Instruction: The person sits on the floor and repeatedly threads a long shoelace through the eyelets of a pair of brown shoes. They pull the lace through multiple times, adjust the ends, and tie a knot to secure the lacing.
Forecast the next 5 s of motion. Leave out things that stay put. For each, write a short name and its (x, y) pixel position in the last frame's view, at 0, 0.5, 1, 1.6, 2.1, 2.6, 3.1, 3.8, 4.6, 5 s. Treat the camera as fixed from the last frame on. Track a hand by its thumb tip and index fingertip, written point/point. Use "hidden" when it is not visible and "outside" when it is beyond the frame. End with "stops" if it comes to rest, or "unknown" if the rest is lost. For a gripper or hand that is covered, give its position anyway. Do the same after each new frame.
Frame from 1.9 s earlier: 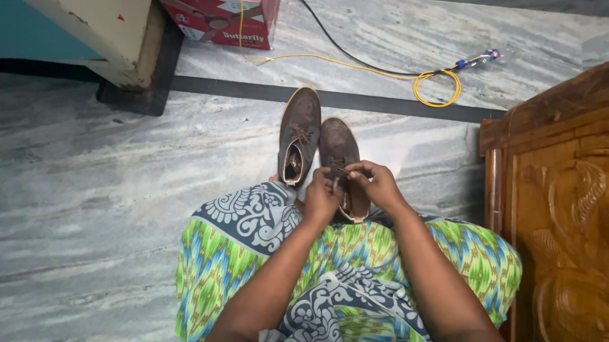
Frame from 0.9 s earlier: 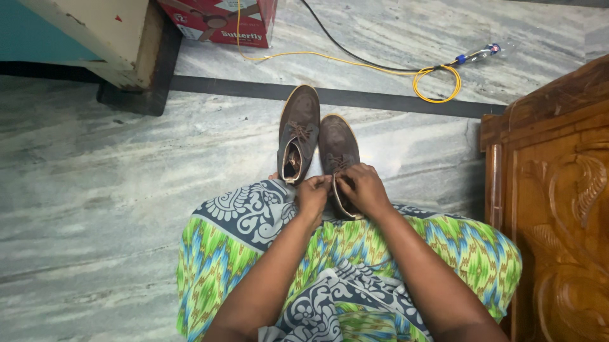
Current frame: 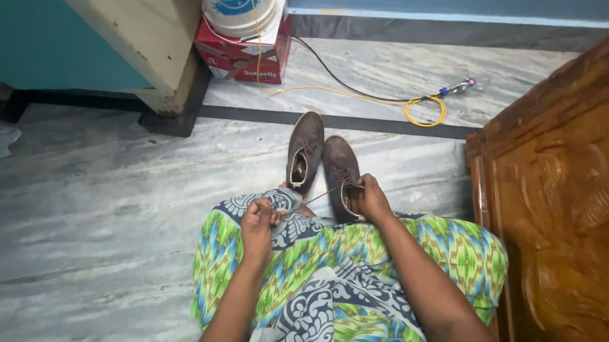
brown shoelace: (331, 190) (334, 187) (345, 183) (346, 182) (366, 191) (389, 192) (380, 213) (380, 196) (379, 203) (394, 199)
left hand: (269, 202)/(273, 208) (322, 177)/(323, 171) (347, 186)/(345, 182) (346, 189)/(344, 185) (345, 190)/(341, 171) (345, 193)/(343, 182) (341, 193)/(340, 176) (378, 227)/(396, 213) (365, 224)/(373, 213) (365, 212)/(368, 199)
right hand: (362, 191)/(362, 182) (359, 189)/(362, 185) (363, 186)/(358, 188) (357, 186)/(353, 188) (382, 180)/(375, 184) (450, 199)/(441, 206) (416, 232)/(409, 245) (387, 277)/(383, 264) (441, 258)/(432, 257) (461, 218)/(459, 206)

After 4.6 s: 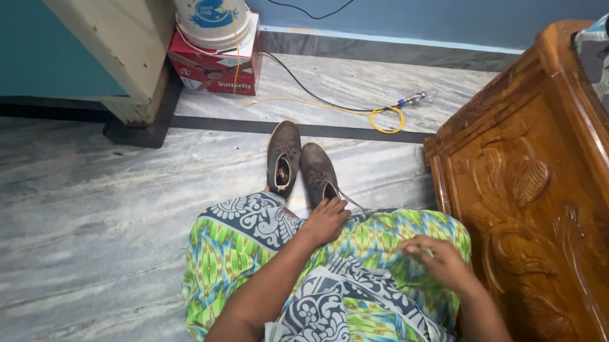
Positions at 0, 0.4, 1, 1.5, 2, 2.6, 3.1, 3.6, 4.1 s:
brown ankle shoe: (321, 179) (320, 177) (312, 176) (308, 174) (314, 180) (314, 182) (316, 181) (317, 183) (319, 188)
brown shoelace: (354, 202) (368, 198) (325, 186) (319, 186) (313, 186) (314, 188) (312, 188) (304, 192) (315, 193)
left hand: (341, 224)/(347, 213) (341, 212)/(343, 200) (334, 204)/(333, 193) (331, 198)/(328, 192) (309, 198)/(310, 198) (312, 198)/(311, 196) (297, 186)/(298, 189) (245, 202)/(246, 203) (230, 212)/(233, 213)
right hand: (410, 248)/(402, 248) (426, 210)/(424, 200) (332, 187)/(330, 178) (330, 192)/(326, 191) (320, 201)/(323, 195) (317, 196)/(320, 192) (323, 199)/(325, 177) (332, 204)/(332, 189) (344, 189)/(342, 198)

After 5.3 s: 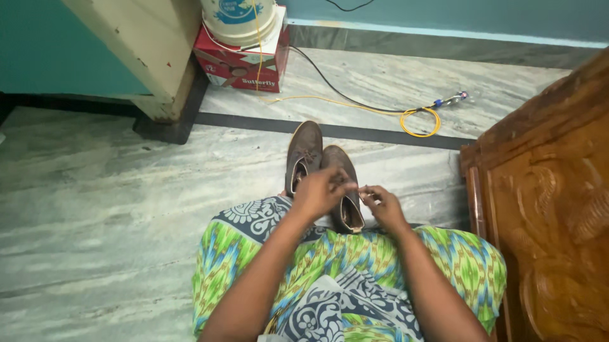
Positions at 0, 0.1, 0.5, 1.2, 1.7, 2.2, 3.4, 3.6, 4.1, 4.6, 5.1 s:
brown shoelace: (353, 190) (351, 194) (348, 198) (346, 193) (362, 183) (336, 177) (347, 179) (350, 177) (349, 178) (342, 189) (339, 187)
left hand: (350, 190)/(341, 182) (351, 201)/(346, 183) (342, 199)/(339, 195) (291, 153)/(296, 155) (350, 174)/(348, 164) (329, 139)/(341, 145) (340, 191)/(352, 164) (346, 187)/(351, 177) (347, 189)/(352, 183) (341, 182)/(340, 185) (338, 180)/(336, 188)
right hand: (361, 195)/(359, 191) (352, 204)/(354, 195) (356, 206)/(356, 200) (399, 176)/(389, 179) (382, 171)/(382, 161) (342, 188)/(340, 186) (351, 181)/(350, 180) (354, 179)/(357, 174) (352, 176)/(357, 174) (339, 187)/(344, 183) (340, 186)/(342, 179)

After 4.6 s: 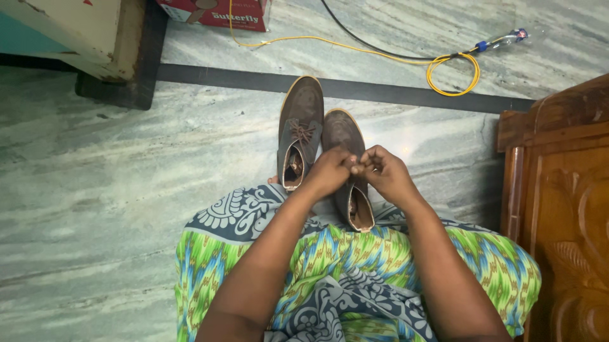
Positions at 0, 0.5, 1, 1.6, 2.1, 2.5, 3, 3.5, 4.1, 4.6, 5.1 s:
brown shoelace: (355, 168) (352, 165) (358, 167) (359, 164) (357, 166) (353, 176) (351, 176) (354, 169) (370, 163) (349, 165) (358, 163)
left hand: (355, 159)/(353, 162) (351, 155)/(347, 162) (359, 162)/(357, 162) (354, 154)/(350, 161) (357, 157)/(352, 163) (336, 163)/(327, 161) (343, 165)/(329, 172) (364, 152)/(368, 151) (370, 176)/(368, 175) (353, 138)/(361, 140) (361, 157)/(359, 124)
right hand: (353, 167)/(359, 161) (354, 169)/(356, 159) (358, 170)/(363, 172) (433, 146)/(427, 148) (365, 169)/(367, 168) (387, 191)/(387, 197) (378, 189)/(379, 197) (352, 173)/(345, 168) (385, 147)/(379, 145) (354, 172)/(349, 171) (361, 163)/(356, 161)

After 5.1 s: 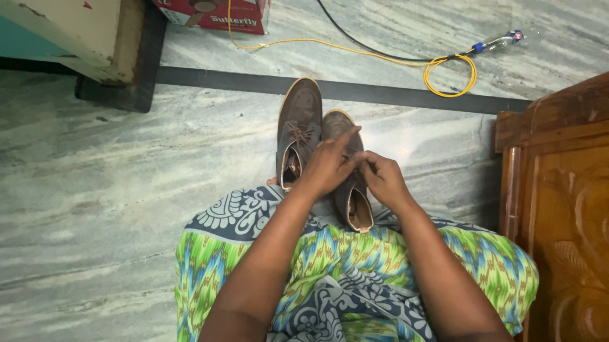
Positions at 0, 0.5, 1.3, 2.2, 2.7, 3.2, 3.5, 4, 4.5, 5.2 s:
brown ankle shoe: (349, 175) (349, 175) (349, 175) (349, 175) (349, 175) (352, 163) (350, 157) (345, 154) stops
brown shoelace: (357, 163) (351, 173) (356, 168) (355, 170) (361, 182) (364, 209) (360, 209) (354, 198) (351, 180) (346, 180)
left hand: (360, 157)/(357, 125) (344, 181)/(338, 165) (354, 176)/(350, 171) (358, 174)/(354, 165) (355, 190)/(343, 181) (357, 224)/(360, 212) (349, 211)/(348, 201) (331, 193)/(333, 197) (304, 165)/(305, 165) (327, 175)/(328, 155)
right hand: (360, 163)/(355, 162) (360, 164)/(354, 165) (360, 172)/(359, 164) (361, 170)/(360, 166) (365, 184)/(368, 182) (364, 201)/(369, 199) (369, 206)/(372, 203) (383, 199)/(384, 197) (393, 178)/(392, 179) (395, 173)/(422, 156)

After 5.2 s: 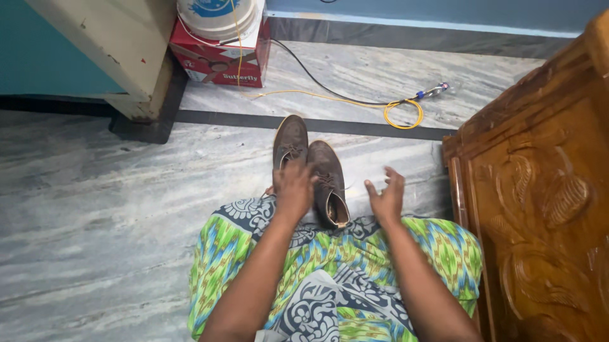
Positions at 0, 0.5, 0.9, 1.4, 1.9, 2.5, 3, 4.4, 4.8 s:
left hand: (314, 180)/(314, 164) (335, 186)/(333, 185) (333, 183)/(332, 188) (335, 186)/(333, 187) (335, 190)/(330, 186) (329, 186)/(325, 184) (329, 186)/(328, 186) (333, 188)/(335, 184) (334, 194)/(334, 188)
right hand: (366, 183)/(384, 168) (348, 188)/(349, 188) (349, 182)/(351, 180) (353, 184)/(354, 182) (350, 189)/(352, 190) (351, 176)/(347, 178) (338, 192)/(339, 188) (339, 188)/(336, 188) (340, 193)/(337, 193)

